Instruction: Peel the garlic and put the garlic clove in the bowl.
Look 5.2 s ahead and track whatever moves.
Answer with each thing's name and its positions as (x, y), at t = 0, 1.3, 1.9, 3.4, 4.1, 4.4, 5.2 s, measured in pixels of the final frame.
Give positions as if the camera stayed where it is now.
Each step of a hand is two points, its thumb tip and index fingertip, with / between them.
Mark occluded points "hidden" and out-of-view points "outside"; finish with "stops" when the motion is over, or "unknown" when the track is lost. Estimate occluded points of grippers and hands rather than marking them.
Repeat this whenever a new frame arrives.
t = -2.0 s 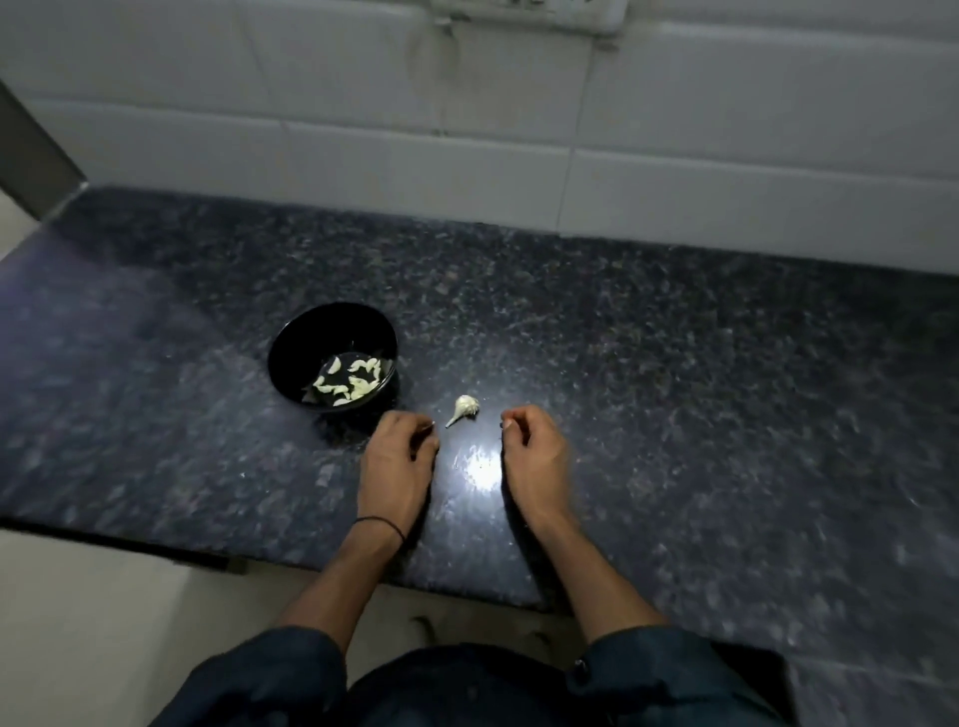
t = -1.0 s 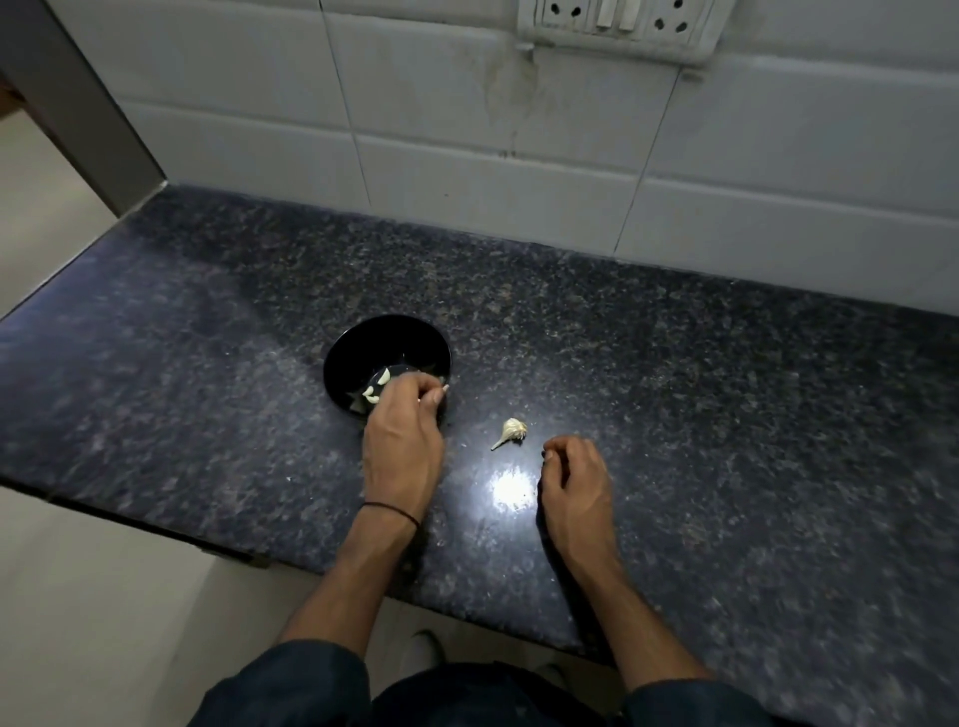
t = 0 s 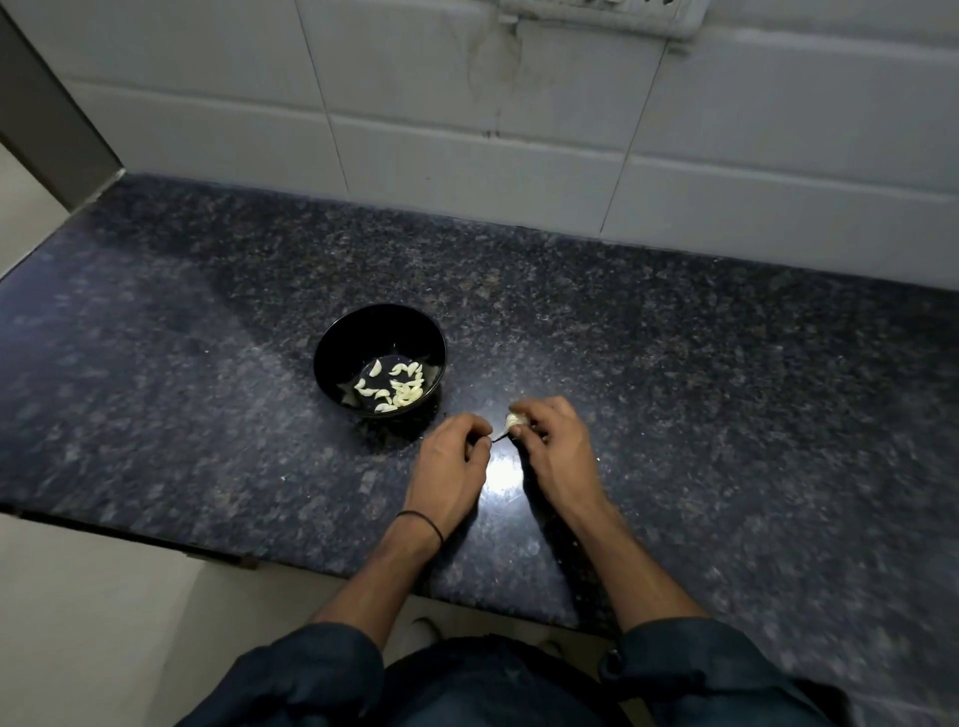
garlic bulb with stem: (515, 421) (557, 434) (556, 438) (541, 452) (526, 447) (528, 437) (533, 436)
left hand: (484, 442)/(490, 438) (557, 440)/(561, 425) (554, 443)/(557, 420) (551, 456)/(543, 442) (542, 453)/(529, 444) (547, 443)/(535, 437) (559, 455)/(561, 458)
right hand: (517, 425)/(509, 407) (568, 438)/(565, 428) (565, 441)/(564, 434) (558, 452)/(553, 449) (571, 455)/(566, 458) stops

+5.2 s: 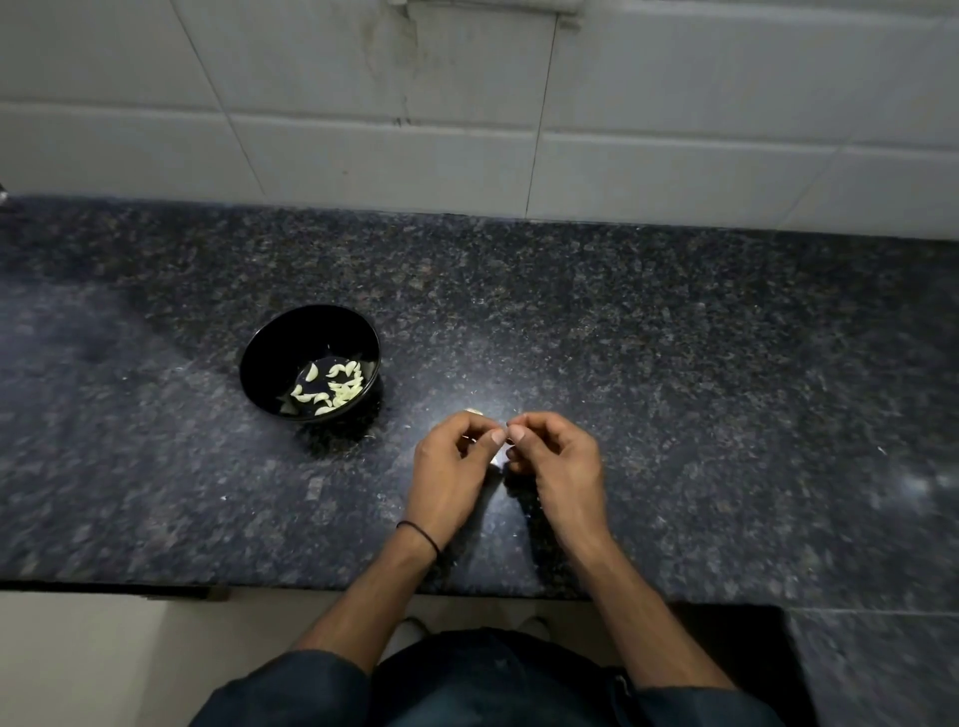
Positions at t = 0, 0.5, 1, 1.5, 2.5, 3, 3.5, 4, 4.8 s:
small garlic clove: (506, 435) (505, 438) (503, 437) (507, 442) (508, 450) (509, 447) (513, 448) (512, 450) (531, 425)
left hand: (501, 432)/(504, 434) (494, 435)/(499, 449) (485, 432)/(491, 447) (499, 441)/(501, 447) (493, 446)/(499, 454) (498, 443)/(500, 462) (495, 441)/(495, 449) (499, 447)/(503, 458) (482, 442)/(480, 457)
right hand: (515, 431)/(511, 431) (515, 432)/(513, 433) (515, 433)/(511, 436) (516, 435)/(511, 440) (517, 448)/(506, 455) (516, 439)/(512, 443) (511, 447)/(507, 444) (518, 445)/(510, 449) (547, 412)/(539, 421)

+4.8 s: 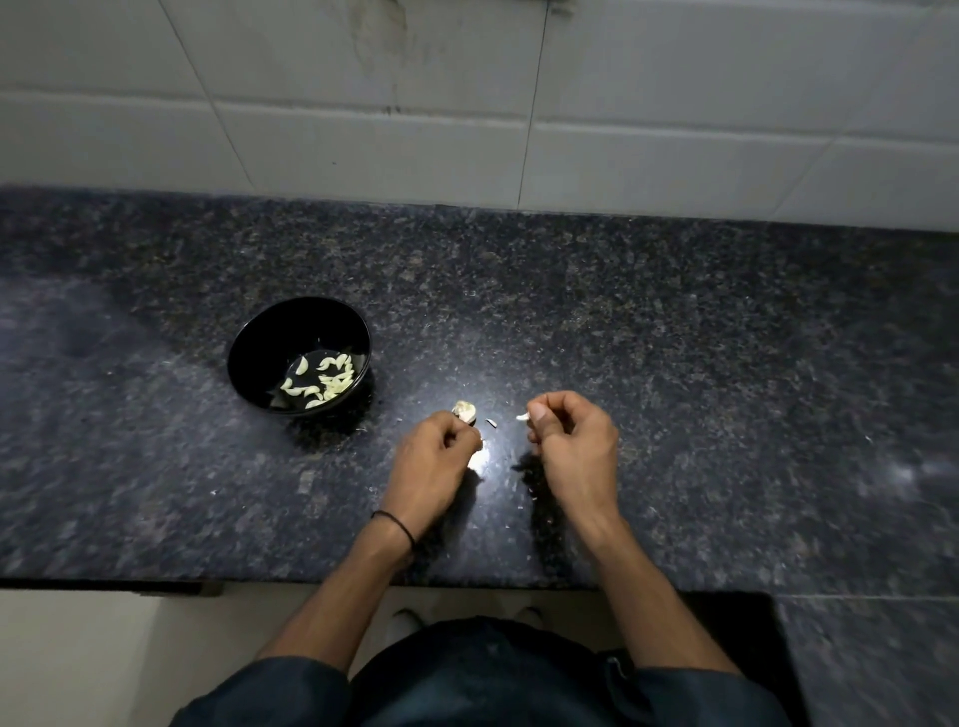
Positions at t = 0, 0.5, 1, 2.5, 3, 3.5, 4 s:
small garlic clove: (523, 417) (501, 433) (503, 432) (489, 422) (483, 414) (483, 413) (490, 418)
left hand: (473, 434)/(472, 449) (496, 437)/(501, 436) (497, 432)/(500, 435) (482, 424)/(487, 426) stops
right hand: (538, 403)/(531, 413) (517, 426)/(508, 432) (516, 422)/(510, 436) (506, 412)/(499, 419) (511, 400)/(500, 408) (506, 408)/(503, 402) (504, 409)/(499, 416)

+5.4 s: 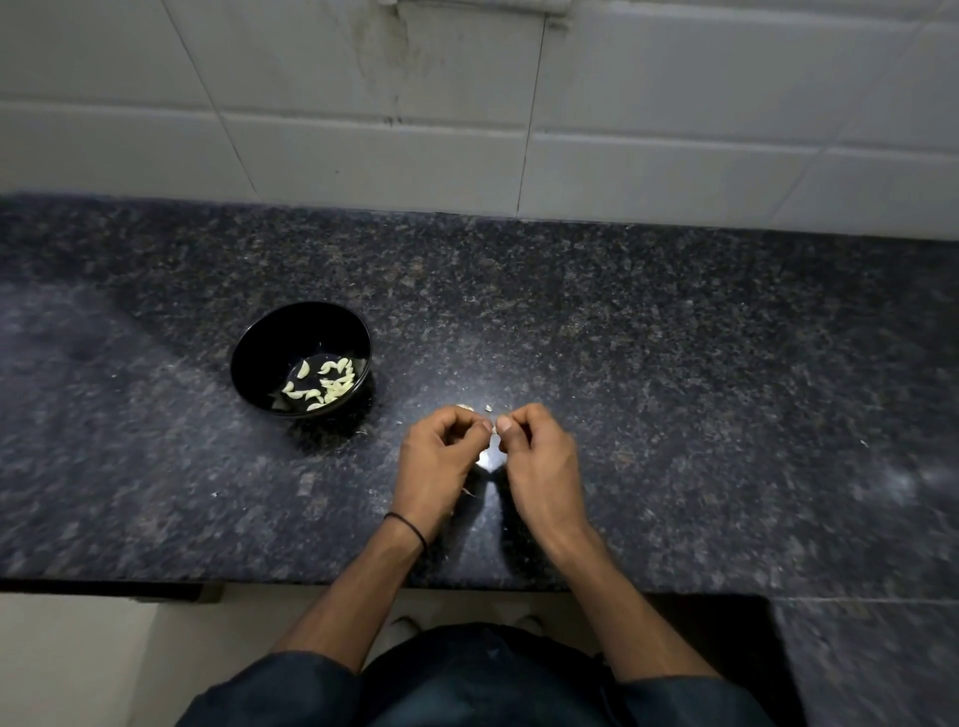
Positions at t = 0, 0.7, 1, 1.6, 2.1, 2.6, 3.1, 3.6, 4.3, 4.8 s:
small garlic clove: (491, 426) (498, 441) (495, 438) (505, 436) (503, 435) (492, 429) (447, 452) (432, 448) (411, 442) (411, 442)
garlic skin scraps: hidden hidden hidden hidden hidden hidden (494, 425) (486, 452) (474, 490) hidden
left hand: (487, 427)/(491, 434) (491, 433)/(498, 448) (489, 430)/(486, 453) (483, 438)/(494, 430) (494, 430)/(504, 439) (479, 424)/(487, 443) (438, 437)/(443, 443) (412, 442)/(409, 447) (407, 489)/(411, 476) (413, 496)/(417, 482)
right hand: (508, 416)/(505, 436) (506, 423)/(499, 439) (505, 422)/(499, 435) (518, 423)/(505, 434) (521, 420)/(507, 435) (510, 423)/(500, 424) (518, 424)/(502, 419) (500, 484)/(486, 457) (485, 491)/(476, 481) (539, 539)/(503, 522)

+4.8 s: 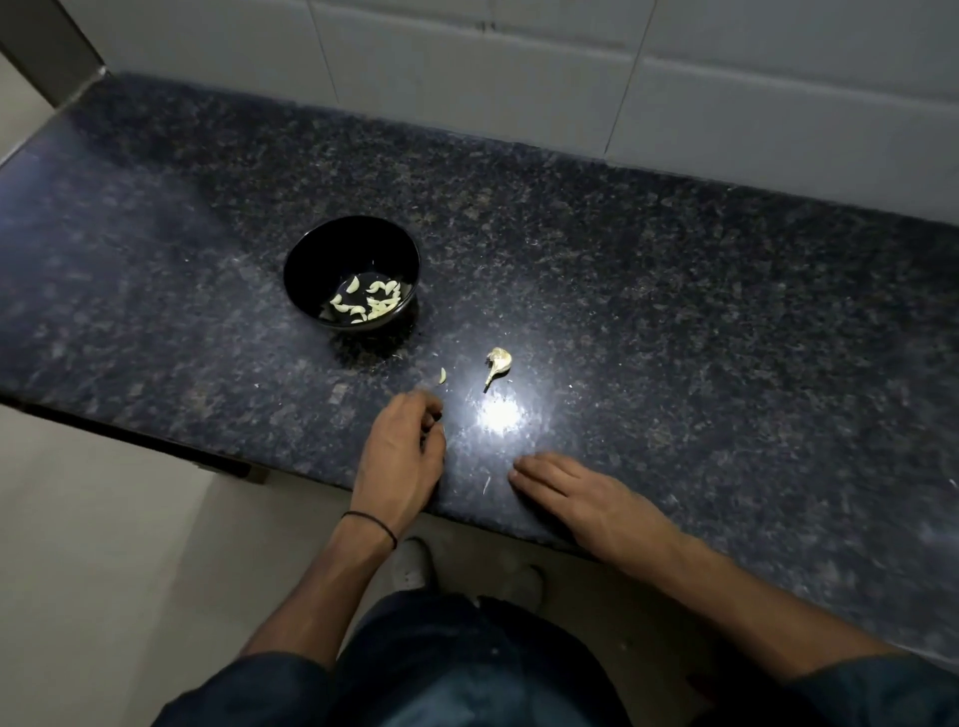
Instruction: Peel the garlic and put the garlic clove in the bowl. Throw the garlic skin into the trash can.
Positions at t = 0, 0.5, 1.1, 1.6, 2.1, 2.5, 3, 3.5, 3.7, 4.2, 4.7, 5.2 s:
garlic skin scraps: hidden hidden (571, 504) outside outside outside outside hidden hidden hidden hidden hidden
left hand: (433, 427)/(440, 414) (469, 451)/(478, 446) (489, 446)/(494, 450) outside outside outside outside outside outside outside outside (453, 535)/(469, 541)
right hand: (548, 496)/(516, 471) (550, 496)/(531, 470) (577, 505)/(593, 491) outside outside outside outside outside outside outside outside (488, 597)/(494, 580)

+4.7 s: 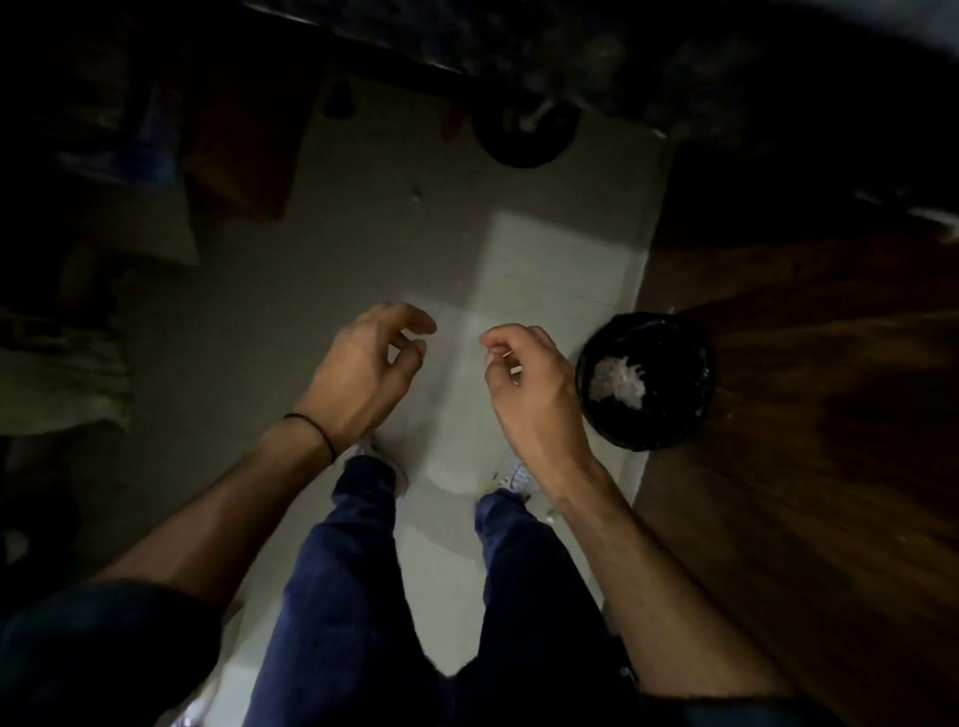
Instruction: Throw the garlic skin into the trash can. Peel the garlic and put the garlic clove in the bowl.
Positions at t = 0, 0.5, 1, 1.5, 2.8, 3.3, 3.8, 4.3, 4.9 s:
left hand: (418, 339)/(437, 327) outside outside outside outside outside outside outside outside
right hand: (497, 357)/(485, 343) outside outside outside outside outside outside outside outside

